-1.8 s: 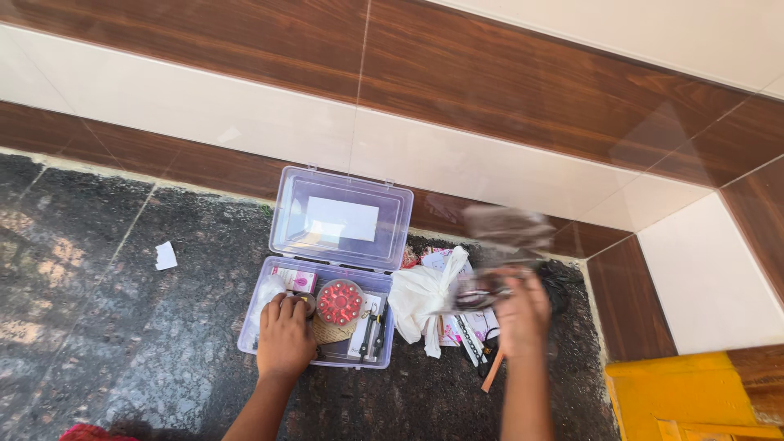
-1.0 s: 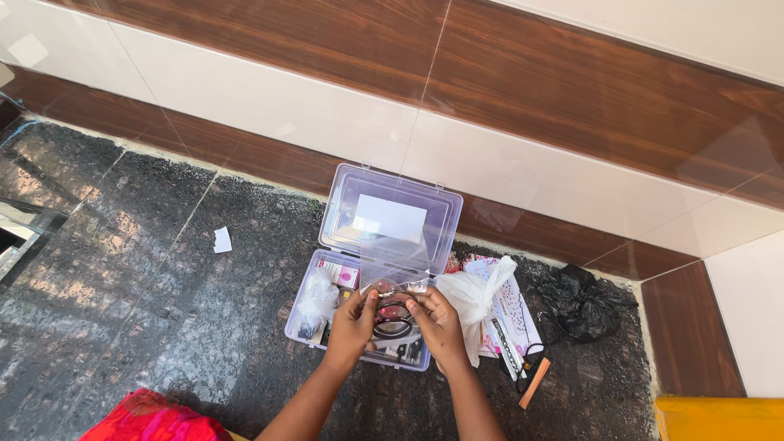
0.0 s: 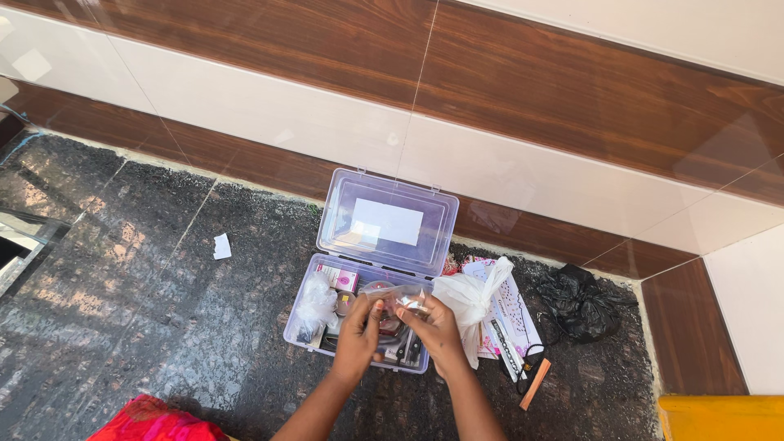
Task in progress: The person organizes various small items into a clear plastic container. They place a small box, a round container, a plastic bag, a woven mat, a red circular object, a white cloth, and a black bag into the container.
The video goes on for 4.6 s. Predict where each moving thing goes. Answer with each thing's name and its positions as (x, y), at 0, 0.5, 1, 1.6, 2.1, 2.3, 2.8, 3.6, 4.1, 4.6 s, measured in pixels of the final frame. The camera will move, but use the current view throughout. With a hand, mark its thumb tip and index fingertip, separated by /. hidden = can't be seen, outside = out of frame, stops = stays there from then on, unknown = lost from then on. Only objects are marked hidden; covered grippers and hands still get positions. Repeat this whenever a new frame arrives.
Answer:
clear plastic bag of bangles: (392, 316) (394, 321) (409, 324) (419, 335) (427, 350) (414, 324) (393, 307) (415, 270) (364, 304) (393, 319)
left hand: (380, 302)/(390, 300) (379, 299)/(388, 296) (405, 334)/(405, 315) (401, 338)/(398, 316) (409, 340)/(408, 321) (386, 304)/(382, 292) (370, 296)/(374, 292) (304, 300)/(299, 290) (358, 323)/(354, 304) (377, 336)/(377, 316)
right hand: (401, 312)/(399, 302) (396, 316)/(392, 302) (430, 292)/(417, 291) (409, 339)/(407, 314) (421, 342)/(417, 329) (454, 302)/(421, 299) (414, 322)/(403, 313) (440, 290)/(448, 273) (389, 324)/(402, 322) (418, 334)/(417, 334)

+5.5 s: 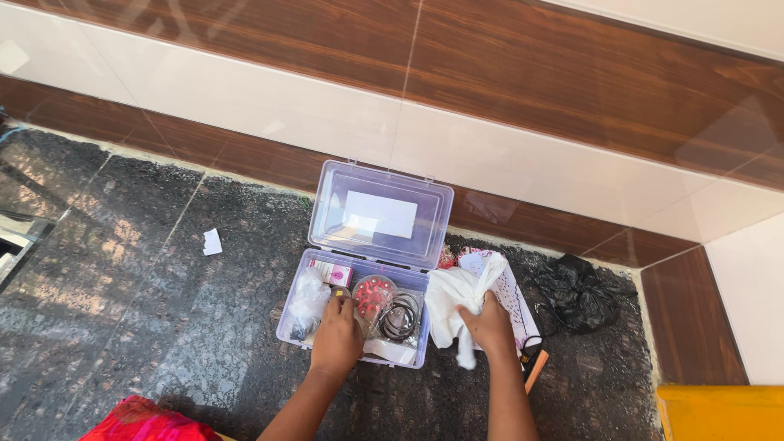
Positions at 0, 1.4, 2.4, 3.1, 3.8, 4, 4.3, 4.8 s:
white cloth-like bag: (458, 301) (391, 320) (380, 321) (381, 320) (372, 324) (372, 325) (377, 324) (388, 327)
left hand: (351, 324)/(353, 306) (385, 337)/(400, 305) (381, 337)/(387, 299) (380, 343)/(385, 298) (382, 341)/(392, 306) stops
right hand: (458, 308)/(478, 300) (387, 326)/(392, 299) (393, 339)/(392, 312) (385, 335)/(411, 300) (390, 334)/(408, 297) (402, 348)/(405, 325) (397, 356)/(397, 349) (424, 338)/(419, 334)

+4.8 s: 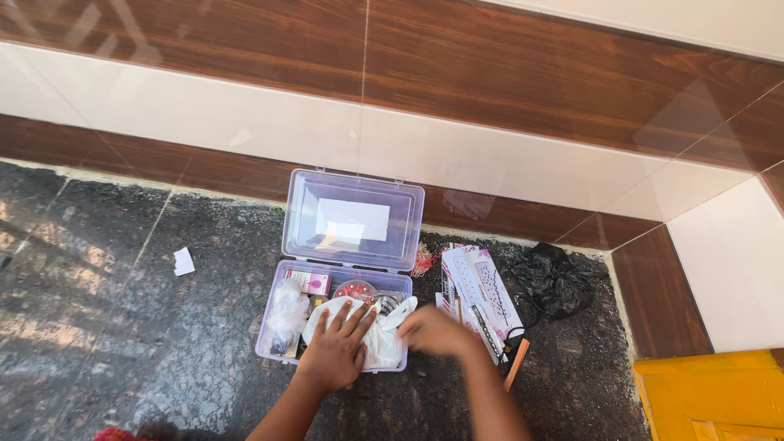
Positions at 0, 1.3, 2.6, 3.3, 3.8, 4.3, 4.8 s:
white cloth-like bag: (363, 332) (358, 326) (367, 365) stops
black plastic bag: (552, 282) (533, 266) (383, 307) (421, 321) (411, 315) (417, 321) (380, 313)
left hand: (362, 348)/(371, 309) (371, 322)/(360, 287) (383, 334)/(377, 298) (340, 323)/(338, 319) (347, 303)/(344, 280) (382, 322)/(399, 285) (414, 375)/(452, 337)
right hand: (406, 339)/(401, 336) (546, 264)/(547, 262) (400, 318)/(398, 299) (495, 285)/(494, 276) (476, 284)/(467, 271) (423, 321)/(413, 312) (399, 353)/(391, 330)

